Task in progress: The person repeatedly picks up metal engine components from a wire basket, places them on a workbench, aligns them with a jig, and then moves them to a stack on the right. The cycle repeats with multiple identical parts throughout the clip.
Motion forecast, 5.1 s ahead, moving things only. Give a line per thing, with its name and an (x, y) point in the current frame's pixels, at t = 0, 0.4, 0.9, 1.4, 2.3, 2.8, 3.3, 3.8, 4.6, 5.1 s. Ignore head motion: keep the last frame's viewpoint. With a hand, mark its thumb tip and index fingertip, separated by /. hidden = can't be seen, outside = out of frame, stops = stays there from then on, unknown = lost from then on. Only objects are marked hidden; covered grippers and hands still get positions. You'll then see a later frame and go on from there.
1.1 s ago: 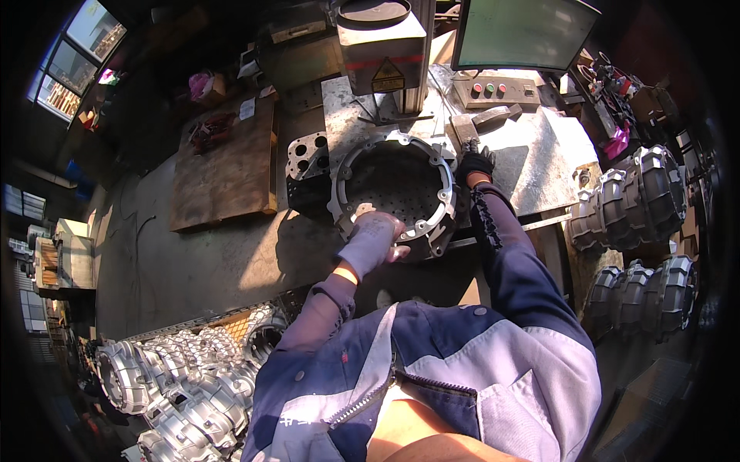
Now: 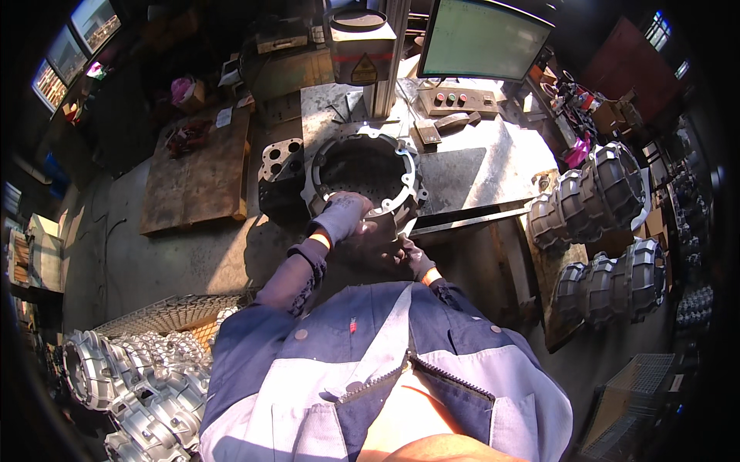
round cast aluminum engine housing: (365, 191) (364, 190) (364, 190) (365, 189) (366, 191) (358, 185) (483, 163) (611, 176) (636, 168) (630, 172)
left hand: (369, 226)/(363, 215) (369, 226)/(365, 214) (370, 227)/(363, 215) (371, 228)/(363, 218) (406, 217)/(395, 210) (395, 216)/(385, 205) (480, 126)/(476, 128) (586, 143)/(585, 126) (610, 146)/(608, 138) (439, 289)/(431, 291)
right hand: (404, 237)/(396, 240) (399, 236)/(393, 242) (393, 244)/(392, 248) (398, 243)/(395, 246) (394, 272)/(393, 255) (377, 258)/(380, 245) (497, 234)/(482, 216) (611, 247)/(608, 238) (666, 203)/(658, 200) (534, 228)/(528, 234)

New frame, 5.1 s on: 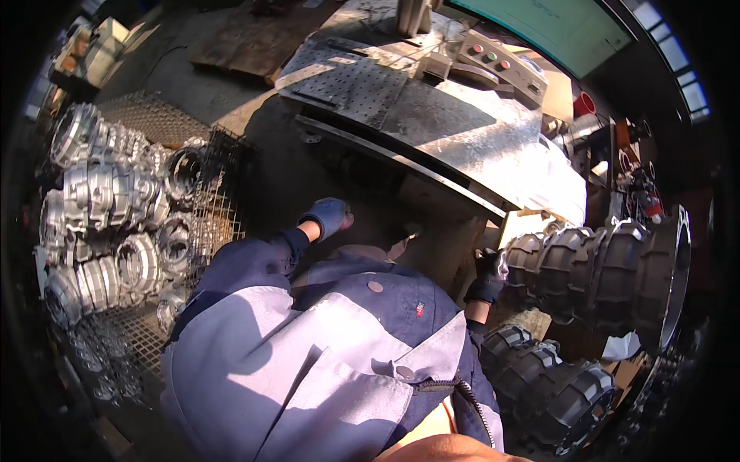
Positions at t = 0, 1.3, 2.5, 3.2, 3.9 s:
round cast aluminum engine housing: (140, 263) (124, 268) (127, 260) (210, 68) (296, 34)
left hand: (351, 218)/(345, 216) (158, 255)/(154, 258) (128, 250)/(137, 248) (269, 90)/(277, 77) (294, 90)/(299, 82)
right hand: (500, 245)/(490, 246) (282, 245)/(293, 241) (157, 233)/(161, 236) (329, 150)/(332, 149) (334, 147)/(335, 141)

